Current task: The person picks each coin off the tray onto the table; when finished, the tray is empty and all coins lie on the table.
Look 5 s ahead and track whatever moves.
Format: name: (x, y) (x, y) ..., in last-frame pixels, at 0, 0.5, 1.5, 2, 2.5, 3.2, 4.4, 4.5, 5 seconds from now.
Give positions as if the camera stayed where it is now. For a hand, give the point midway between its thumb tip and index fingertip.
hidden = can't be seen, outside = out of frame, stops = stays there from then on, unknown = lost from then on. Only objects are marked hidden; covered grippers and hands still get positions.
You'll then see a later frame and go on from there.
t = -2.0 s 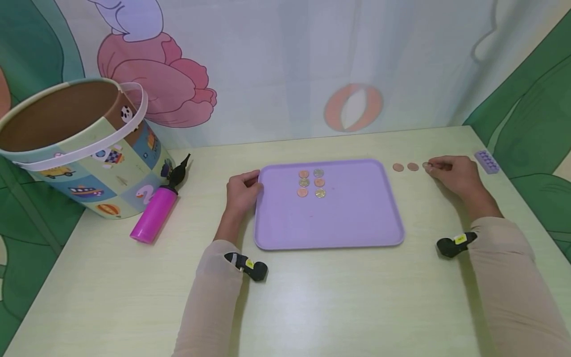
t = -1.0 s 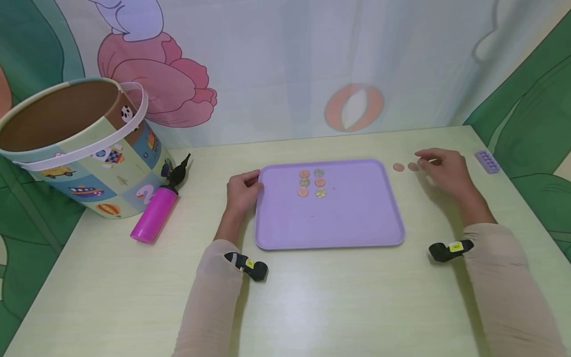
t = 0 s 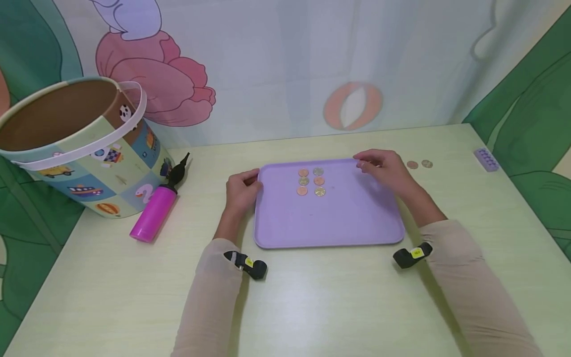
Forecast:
right hand: (352, 162) (329, 173) (319, 187) (318, 190) stops

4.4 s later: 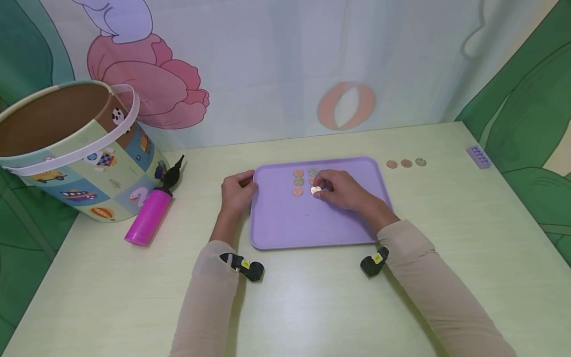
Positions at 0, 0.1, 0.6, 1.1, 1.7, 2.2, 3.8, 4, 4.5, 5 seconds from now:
gold coin: (316, 189) (316, 189) (317, 190) (317, 190) (320, 184) (333, 179) (399, 173) stops
right hand: (313, 191) (313, 191) (312, 192) (312, 192) (317, 184) (329, 179) (389, 171) stops

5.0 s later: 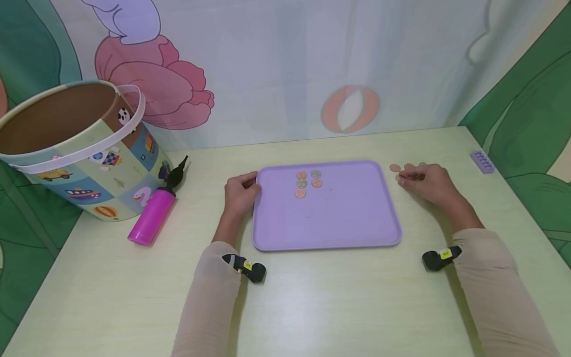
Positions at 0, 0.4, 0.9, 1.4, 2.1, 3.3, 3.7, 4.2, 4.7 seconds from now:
right hand: (390, 177) (390, 177) (390, 178) (392, 173) (381, 171) (330, 177) (323, 175) (321, 181) (317, 182)

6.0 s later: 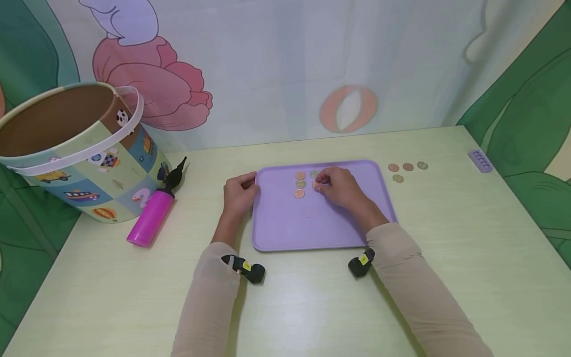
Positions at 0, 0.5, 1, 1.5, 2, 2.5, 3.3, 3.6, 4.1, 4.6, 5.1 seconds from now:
copper coin: (316, 184) (317, 185) (318, 184) (319, 186) (320, 187) (325, 182) (357, 173) (385, 170) (419, 176) (415, 177) (413, 177)
right hand: (314, 184) (314, 185) (314, 185) (313, 187) (315, 187) (321, 182) (353, 173) (377, 170) (407, 172) (404, 177) (404, 177)

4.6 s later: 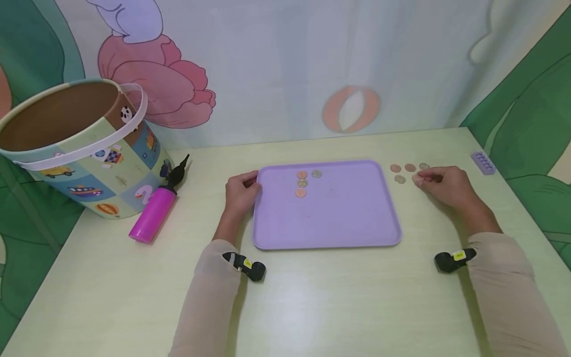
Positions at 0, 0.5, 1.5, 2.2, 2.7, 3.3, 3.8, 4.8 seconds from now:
right hand: (406, 178) (406, 178) (405, 175) (386, 171) (352, 171) (322, 172) (313, 174) (314, 178)

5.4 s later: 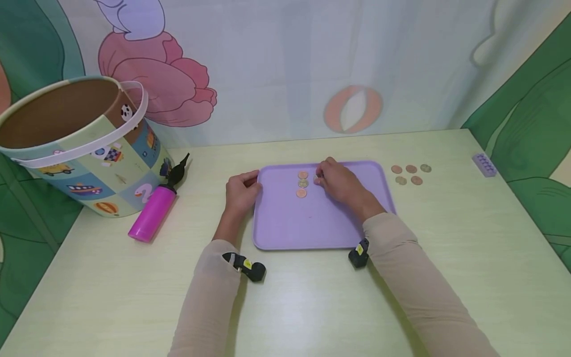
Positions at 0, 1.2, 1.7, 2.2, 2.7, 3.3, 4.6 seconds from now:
dull brass coin: (318, 179) (331, 180) (352, 174) (393, 170) (432, 171) (434, 180) (431, 178)
right hand: (315, 178) (327, 180) (345, 174) (383, 169) (418, 171) (424, 178) (420, 178)

